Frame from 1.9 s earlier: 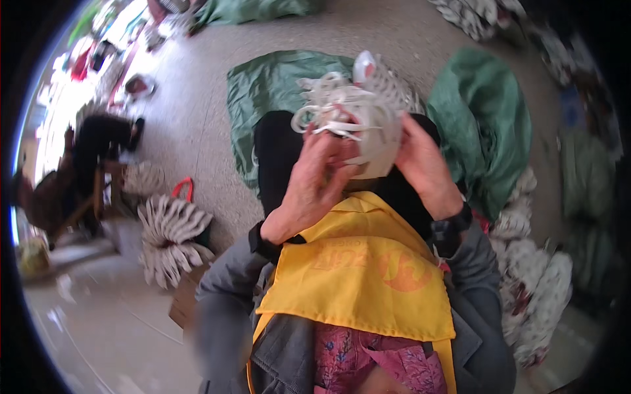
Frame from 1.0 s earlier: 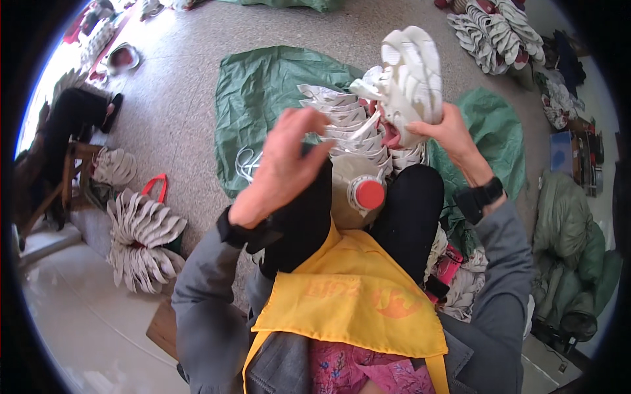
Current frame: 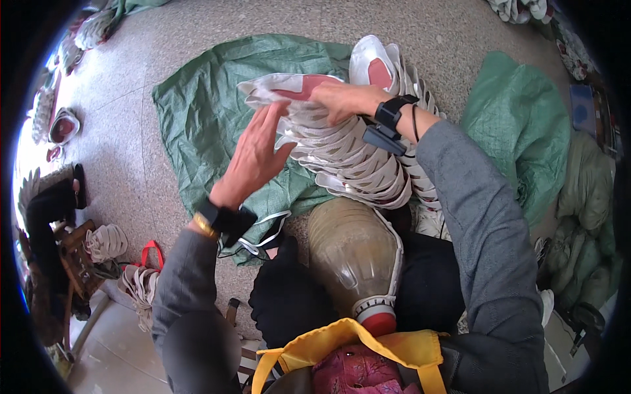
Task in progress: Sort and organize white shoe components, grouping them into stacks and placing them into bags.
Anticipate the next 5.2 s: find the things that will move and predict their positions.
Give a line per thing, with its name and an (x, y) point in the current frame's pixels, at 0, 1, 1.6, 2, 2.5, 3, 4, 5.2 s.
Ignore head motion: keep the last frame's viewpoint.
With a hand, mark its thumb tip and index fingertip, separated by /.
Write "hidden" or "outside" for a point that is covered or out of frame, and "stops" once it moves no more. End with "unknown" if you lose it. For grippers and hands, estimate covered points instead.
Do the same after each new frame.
long stack of white shoe uppers: (350, 158) (339, 152) (333, 163) (321, 165) (326, 166) (326, 166) (326, 166) (325, 158)
long stack of white shoe uppers: (404, 84) (404, 84) (404, 84) (404, 84) (414, 128) (415, 126) (350, 91) (342, 92)
left hand: (294, 139)/(291, 113) (323, 133)/(321, 115) (300, 132)/(300, 126) (279, 123)/(264, 118) (356, 102)/(343, 76) (395, 115)/(392, 92) (319, 80)/(308, 64) (297, 135)/(271, 123)
right hand: (331, 120)/(320, 109) (395, 191)/(390, 189) (395, 181)/(385, 187) (388, 186)/(389, 185) (429, 200)/(447, 188) (422, 187)/(445, 171) (389, 132)/(404, 103) (397, 174)/(389, 169)

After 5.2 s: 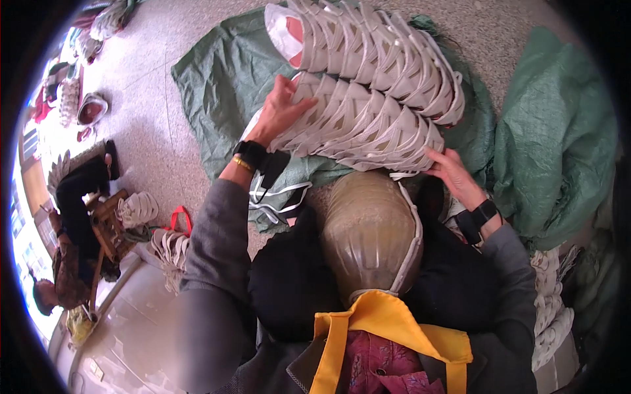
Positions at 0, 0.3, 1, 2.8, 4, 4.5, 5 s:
long stack of white shoe uppers: (355, 126) (352, 121) (345, 121) (345, 121) (338, 118) stops
white shoelace: (279, 200) (279, 200) (271, 198) (218, 163) (216, 161) (211, 166) (208, 172)
left hand: (317, 100)/(290, 88) (309, 99)/(289, 87) (263, 184)/(257, 183) (281, 94)/(276, 96) (278, 101)/(274, 104) (267, 102)/(268, 105) (279, 113)/(290, 102)
right hand: (431, 149)/(423, 143) (435, 142)/(430, 143) (453, 172)/(453, 164) (374, 108)/(376, 93) (371, 109)/(372, 89) (354, 102)/(365, 100) (349, 100)/(348, 101)

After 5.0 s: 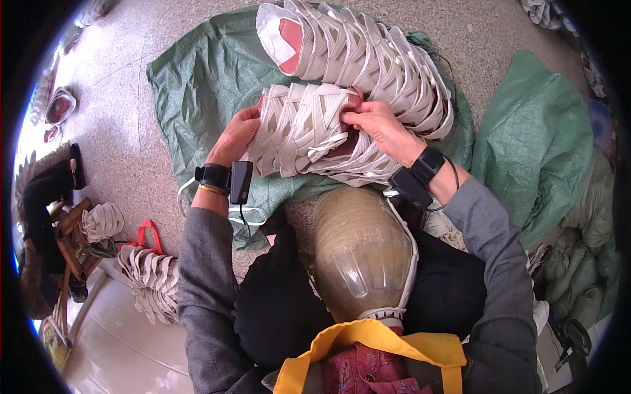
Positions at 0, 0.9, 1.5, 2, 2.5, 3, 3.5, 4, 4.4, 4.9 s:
long stack of white shoe uppers: (315, 130) (320, 135) (318, 134) (317, 135) (316, 140) (317, 138) (331, 144) (345, 149) (342, 143) (342, 141)
white shoelace: (187, 187) (201, 178) (201, 179) (195, 181) (200, 173) (196, 178) (357, 122) (226, 170) (257, 154) (288, 139)
left hand: (265, 123)/(276, 112) (295, 116)/(304, 112) (287, 113)/(302, 115) (277, 116)/(285, 111) (299, 124)/(269, 107) (316, 138)/(284, 95) (351, 142)/(349, 129) (350, 137)/(349, 133) (332, 146)/(338, 142) (329, 137)/(334, 135)
right hand: (343, 115)/(339, 115) (323, 124)/(309, 117) (316, 116)/(306, 110) (318, 124)/(305, 109) (306, 126)/(295, 117) (319, 127)/(320, 124) (354, 131)/(354, 133) (430, 169)/(424, 165) (407, 169)/(401, 151) (384, 155)/(382, 132)

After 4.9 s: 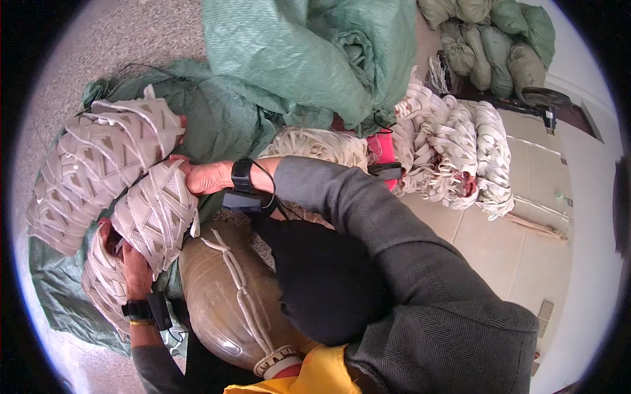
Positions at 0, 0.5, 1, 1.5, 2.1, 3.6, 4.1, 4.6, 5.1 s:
long stack of white shoe uppers: (146, 227) (148, 234) (146, 237) (138, 246) (137, 253) (131, 243) (141, 232) stops
white shoelace: (122, 278) (127, 244) (127, 242) hidden hidden (206, 156) (202, 137) (195, 148) (195, 147)
left hand: (139, 234)/(144, 222) (142, 217)/(153, 201) (143, 221)/(150, 207) (119, 254)/(104, 242) (109, 277)/(99, 283) (182, 223)/(180, 200) (131, 208)/(113, 188) (105, 195)/(93, 185) (106, 205)/(86, 200)
right hand: (172, 200)/(153, 186) (177, 203)/(161, 185) (178, 200)/(164, 176) (178, 199)/(164, 176) (174, 196)/(161, 178) (211, 151)/(211, 153) (199, 114)/(199, 118) (179, 120)/(177, 125) (178, 121)/(176, 126)

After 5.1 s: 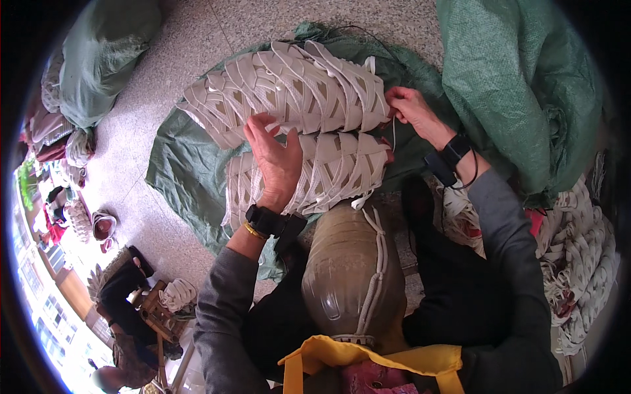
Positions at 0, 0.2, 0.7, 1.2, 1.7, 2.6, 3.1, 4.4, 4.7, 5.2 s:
long stack of white shoe uppers: (286, 92) (286, 92) (290, 93) (287, 95) (286, 96) (285, 96) (284, 94) (279, 90) (279, 90) (271, 91)
white shoelace: (393, 130) (393, 132) (394, 132) (395, 137) (394, 139) (392, 138) (393, 137) (390, 122) (253, 113) (272, 101)
left hand: (290, 131)/(272, 115) (289, 125)/(274, 115) (298, 115)/(309, 103) (301, 130)/(311, 113) (299, 123)/(311, 109) (315, 113)/(320, 96) (312, 115)/(316, 98) (248, 113)/(249, 113) (251, 120)/(249, 118) (233, 126)/(210, 127)
right hand: (388, 99)/(383, 101) (387, 100)/(382, 102) (381, 102)/(369, 99) (378, 109)/(363, 105) (358, 101)/(351, 97) (349, 87)/(343, 89) (350, 98)/(344, 92) (385, 69)/(381, 63) (276, 126)/(271, 117) (283, 104)/(288, 105)

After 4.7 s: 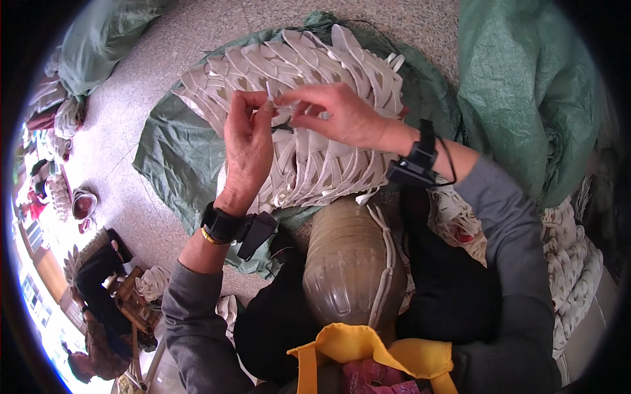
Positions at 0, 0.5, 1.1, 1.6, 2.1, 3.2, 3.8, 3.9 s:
long stack of white shoe uppers: (296, 74) (283, 78) (276, 80) (278, 77) (275, 83) (285, 86) stops
white shoelace: (271, 96) (286, 88) (275, 74) hidden hidden hidden hidden hidden
left hand: (269, 102)/(266, 100) (240, 108)/(213, 108) (267, 103)/(224, 102) (260, 97)/(220, 98) (227, 109)/(233, 101) (238, 107)/(248, 96) stops
right hand: (295, 113)/(290, 103) (298, 93)/(302, 95) (287, 85)/(290, 88) (300, 87)/(298, 89) (289, 91)/(288, 93) (286, 95)/(282, 92) (282, 98)/(277, 95) (284, 98)/(277, 96)

